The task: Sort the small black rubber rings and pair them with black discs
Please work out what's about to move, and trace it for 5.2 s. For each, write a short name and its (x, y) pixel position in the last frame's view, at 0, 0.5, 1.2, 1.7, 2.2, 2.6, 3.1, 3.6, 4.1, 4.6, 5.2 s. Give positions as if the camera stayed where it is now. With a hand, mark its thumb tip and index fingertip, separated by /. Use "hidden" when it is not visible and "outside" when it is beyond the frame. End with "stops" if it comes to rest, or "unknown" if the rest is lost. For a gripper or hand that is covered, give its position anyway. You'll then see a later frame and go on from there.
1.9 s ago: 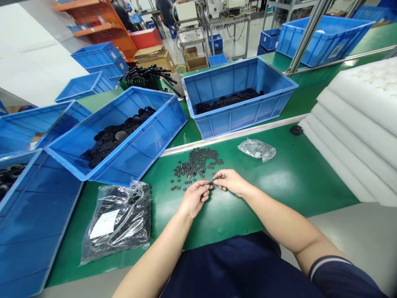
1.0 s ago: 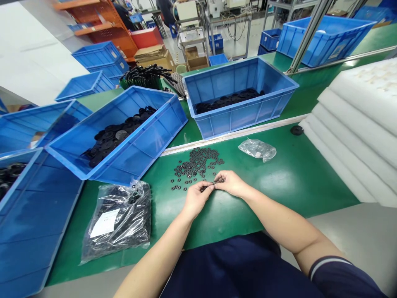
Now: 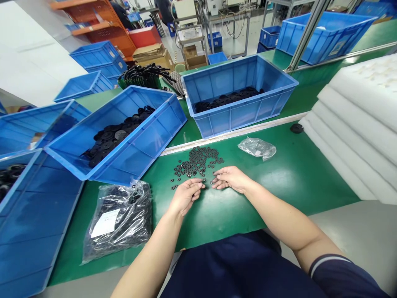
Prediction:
small black rubber ring: hidden hidden hidden hidden (202, 181) (206, 180) (211, 181) (212, 184) (189, 190) (182, 197) (182, 197)
left hand: (203, 184)/(202, 181) (213, 186)/(211, 182) (209, 187)/(207, 186) (202, 188)/(198, 188) (202, 180)/(204, 185) (206, 179)/(209, 185) (213, 179)/(211, 183) (214, 183)/(213, 188) (192, 190)/(188, 195) (165, 185)/(164, 185) (196, 181)/(198, 187)
right hand: (216, 178)/(215, 176) (213, 184)/(214, 182) (214, 182)/(214, 179) (214, 178)/(215, 178) (215, 181)/(213, 176) (213, 181)/(214, 179) (212, 183)/(214, 181) (211, 186)/(214, 183) (217, 176)/(217, 174) (221, 169)/(220, 169) (216, 175)/(216, 174)

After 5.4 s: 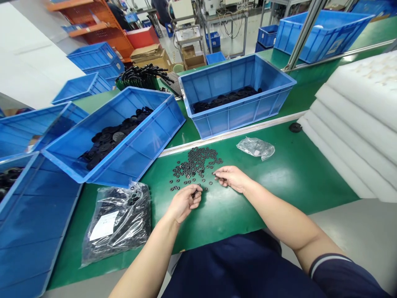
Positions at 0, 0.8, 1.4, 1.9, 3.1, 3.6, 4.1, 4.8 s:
small clear plastic bag of parts: (256, 148) (256, 148) (256, 148) (256, 148) (256, 148) (256, 148) (256, 148) (245, 142)
small black rubber ring: (201, 188) (210, 184) (213, 185) (200, 198) hidden hidden hidden hidden
left hand: (200, 189)/(201, 191) (215, 187)/(213, 188) (213, 187)/(212, 188) (200, 199)/(200, 202) (211, 183)/(209, 186) (212, 183)/(211, 186) (217, 192)/(215, 195) (226, 173)/(222, 176)
right hand: (214, 175)/(215, 175) (211, 185)/(212, 183) (212, 187)/(213, 182) (222, 169)/(221, 164) (210, 186)/(212, 183) (211, 187)/(213, 185) (242, 162)/(241, 161) (255, 152)/(254, 153)

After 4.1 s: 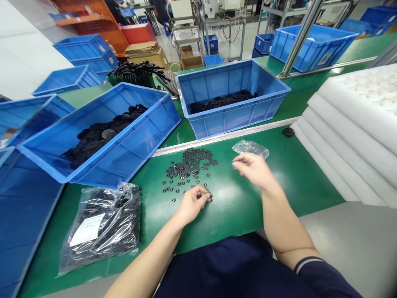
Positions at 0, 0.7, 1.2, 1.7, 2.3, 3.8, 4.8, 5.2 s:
small clear plastic bag of parts: (251, 148) (240, 145) (233, 141) (233, 139) (236, 141) (227, 144) (231, 147) (228, 148)
left hand: (211, 194)/(209, 197) (221, 175)/(217, 178) (232, 143)/(229, 151) (229, 141)/(227, 145) (236, 141)/(229, 145) (225, 143)/(218, 147) (231, 150)/(225, 151) (227, 149)/(221, 150)
right hand: (237, 165)/(236, 164) (250, 154)/(249, 156) (242, 155)/(245, 155) (239, 149)/(238, 148) (238, 151)/(240, 149) (237, 155)/(234, 152) (242, 149)/(237, 149) (239, 154)/(239, 153)

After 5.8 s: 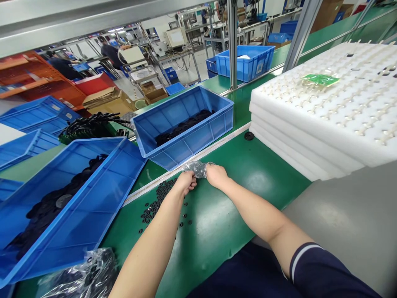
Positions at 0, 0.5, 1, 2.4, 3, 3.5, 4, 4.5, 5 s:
small clear plastic bag of parts: (197, 169) (198, 169) (199, 168) (206, 160) stops
small black rubber ring: hidden hidden hidden (174, 225) (166, 232) (173, 224) (131, 241) hidden hidden
left hand: (198, 172)/(192, 174) (197, 174)/(193, 175) (197, 173)/(193, 175) (171, 226)/(176, 225) (167, 233)/(168, 232) (172, 225)/(176, 226) (134, 238)/(131, 244) (122, 244)/(123, 240) (169, 224)/(171, 221)
right hand: (209, 172)/(208, 170) (212, 173)/(211, 169) (216, 172)/(214, 169) (200, 191)/(199, 189) (170, 227)/(174, 224) (174, 225)/(176, 223) (184, 199)/(183, 198) (187, 199)/(183, 198) (179, 210)/(180, 207)

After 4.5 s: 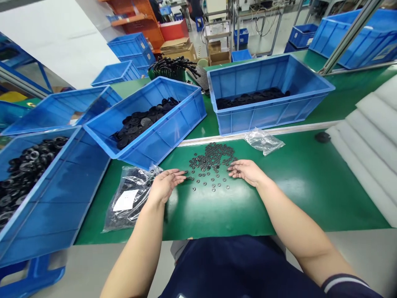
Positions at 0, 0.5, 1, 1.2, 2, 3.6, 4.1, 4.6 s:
left hand: (178, 174)/(178, 171) (220, 179)/(219, 178) (220, 175)/(217, 176) (224, 179)/(221, 180) (223, 181)/(222, 184) (188, 202)/(193, 196) (161, 185)/(155, 186) (165, 182)/(158, 181)
right hand: (234, 168)/(232, 165) (227, 173)/(227, 171) (240, 160)/(241, 159) (234, 166)/(236, 165) (223, 184)/(223, 183) (238, 165)/(237, 162) (245, 157)/(241, 156) (242, 163)/(240, 158)

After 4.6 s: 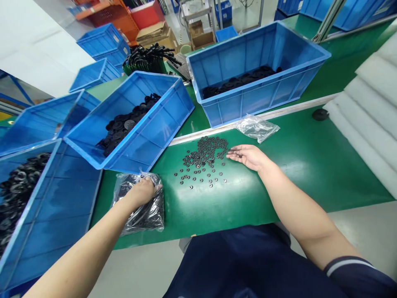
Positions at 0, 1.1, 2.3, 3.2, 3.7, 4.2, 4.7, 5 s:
handful of black rubber rings: hidden (126, 185) (202, 180) (210, 180) (174, 179) (189, 189) (200, 201) (206, 193)
left hand: (161, 184)/(153, 183) (124, 181)/(126, 183) (208, 171)/(210, 170) (219, 176)/(221, 177) (178, 170)/(177, 168) (192, 184)/(193, 180) (208, 193)/(210, 188) (212, 185)/(212, 182)
right hand: (236, 154)/(233, 149) (232, 156)/(229, 153) (221, 170)/(221, 167) (218, 179)/(221, 174) (231, 167)/(229, 167) (239, 159)/(236, 157) (241, 156)/(242, 156) (224, 167)/(222, 166)

